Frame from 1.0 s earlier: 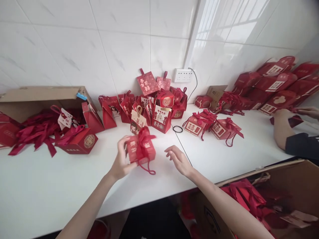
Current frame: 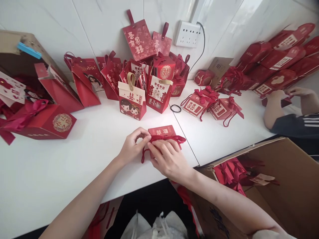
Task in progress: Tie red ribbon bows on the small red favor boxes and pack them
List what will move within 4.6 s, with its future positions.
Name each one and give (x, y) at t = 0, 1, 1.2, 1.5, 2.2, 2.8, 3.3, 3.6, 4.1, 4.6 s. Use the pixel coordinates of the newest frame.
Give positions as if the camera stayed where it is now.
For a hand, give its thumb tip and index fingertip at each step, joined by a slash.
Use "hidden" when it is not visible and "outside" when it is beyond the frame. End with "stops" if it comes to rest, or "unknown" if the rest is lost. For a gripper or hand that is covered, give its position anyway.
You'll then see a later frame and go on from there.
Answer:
small red favor box with ribbon bow: (162, 137) (167, 142) stops
left hand: (151, 137)/(150, 138) (165, 139)/(165, 140) (165, 139)/(165, 140) (165, 139)/(166, 140) (154, 132)/(152, 131) (155, 135)/(148, 146) (166, 139)/(167, 137) (167, 136)/(166, 138) stops
right hand: (152, 158)/(146, 148) (164, 162)/(157, 167) (162, 169)/(155, 174) (160, 180)/(157, 179) (173, 138)/(173, 136) (177, 134)/(177, 134) (176, 160)/(179, 169) (173, 159)/(176, 168) (175, 158)/(180, 169) (183, 164)/(188, 174)

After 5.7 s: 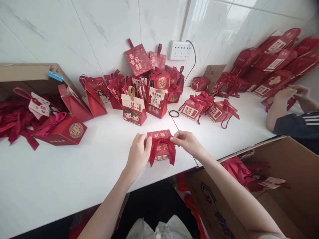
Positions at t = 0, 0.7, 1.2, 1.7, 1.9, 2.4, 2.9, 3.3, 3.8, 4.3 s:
left hand: (150, 137)/(148, 145) (152, 139)/(147, 148) (156, 140)/(158, 140) (164, 144)/(165, 146) (164, 143)/(165, 146) (164, 143)/(165, 145) (165, 143)/(165, 144) (157, 137)/(152, 133) (153, 140)/(150, 149) (153, 140)/(150, 149)
right hand: (169, 138)/(174, 141) (169, 142)/(172, 135) (162, 162)/(156, 163) (161, 165)/(155, 167) (160, 166)/(154, 168) (173, 160)/(179, 165) (177, 167)/(186, 173) (170, 139)/(175, 144) (172, 139)/(178, 144) (174, 139)/(179, 140)

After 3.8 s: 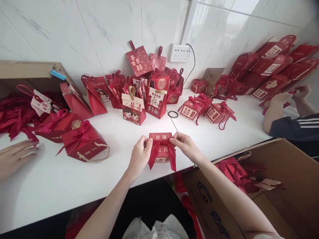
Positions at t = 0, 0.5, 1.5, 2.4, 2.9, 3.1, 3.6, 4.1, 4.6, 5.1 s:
left hand: (152, 139)/(148, 148) (152, 139)/(149, 147) (165, 143)/(165, 145) (164, 143)/(166, 145) (165, 143)/(165, 145) (165, 143)/(165, 145) (165, 144)/(164, 146) (166, 144)/(165, 144) (158, 139)/(155, 144) (157, 139)/(154, 146)
right hand: (170, 138)/(176, 143) (172, 138)/(177, 140) (159, 163)/(154, 165) (151, 177)/(150, 173) (170, 163)/(174, 177) (172, 168)/(180, 180) (180, 172)/(190, 182) (185, 166)/(191, 174) (169, 138)/(178, 147) (173, 140)/(177, 147)

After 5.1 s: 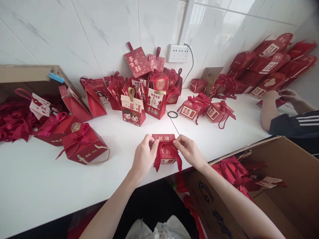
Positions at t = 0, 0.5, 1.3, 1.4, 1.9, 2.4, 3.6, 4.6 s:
small red favor box with ribbon bow: (165, 149) (166, 146) (166, 149) (167, 149) (169, 147) (201, 157) (208, 158) (182, 157)
left hand: (158, 140)/(154, 147) (160, 140)/(158, 142) (155, 138)/(153, 140) (151, 138)/(150, 141) (162, 144)/(160, 146) (183, 159)/(184, 161) (206, 180)/(191, 128) (180, 172)/(172, 139)
right hand: (174, 140)/(178, 147) (163, 166)/(164, 157) (158, 191)/(160, 194) (168, 201)/(164, 199) (172, 160)/(177, 131) (200, 172)/(223, 147) (270, 216)/(243, 142) (193, 169)/(197, 167)

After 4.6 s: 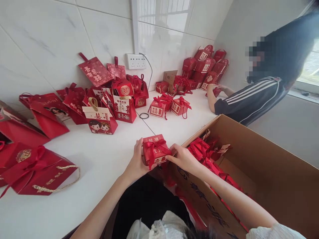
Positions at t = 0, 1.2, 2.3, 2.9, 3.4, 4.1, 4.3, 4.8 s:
small red favor box with ribbon bow: (156, 151) (139, 158) (145, 154) (126, 152) (104, 146) stops
small red favor box with ribbon bow: (158, 108) (158, 108) (158, 108) (157, 110) (155, 110) (151, 134) (152, 141) (150, 146)
left hand: (156, 164)/(143, 138) (137, 108)/(136, 116) (140, 148)/(141, 151) (120, 148)/(122, 150) (141, 135)/(144, 133) (143, 150)/(136, 140) (150, 146)/(137, 133) (141, 139)/(139, 135)
right hand: (165, 157)/(169, 155) (169, 103)/(150, 110) (149, 146)/(147, 148) (158, 110)/(159, 102) (150, 112)/(159, 100) (150, 138)/(154, 117) (158, 123)/(158, 120) (156, 134)/(160, 137)

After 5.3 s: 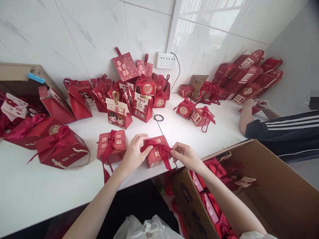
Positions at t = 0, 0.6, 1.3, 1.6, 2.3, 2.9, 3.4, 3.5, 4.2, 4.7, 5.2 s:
small red favor box with ribbon bow: (158, 151) (157, 152) (158, 148) (156, 148) (160, 150) (160, 151) (159, 151) (159, 152) (161, 151) (166, 150) (236, 163)
left hand: (152, 145)/(150, 139) (153, 144)/(152, 147) (153, 143)/(152, 147) (155, 145)/(154, 145) (160, 147)/(160, 148) (161, 147)/(160, 148) (161, 146)/(161, 143) (156, 140)/(153, 136) (152, 143)/(148, 150) (162, 156)/(159, 160) (176, 156)/(173, 160)
right hand: (170, 151)/(173, 154) (169, 141)/(168, 140) (146, 166)/(143, 159) (154, 158)/(150, 161) (159, 170)/(154, 171) (173, 155)/(179, 166) (178, 141)/(179, 149) (172, 134)/(176, 143) (173, 143)/(176, 153) (167, 161)/(175, 137) (256, 169)/(239, 164)

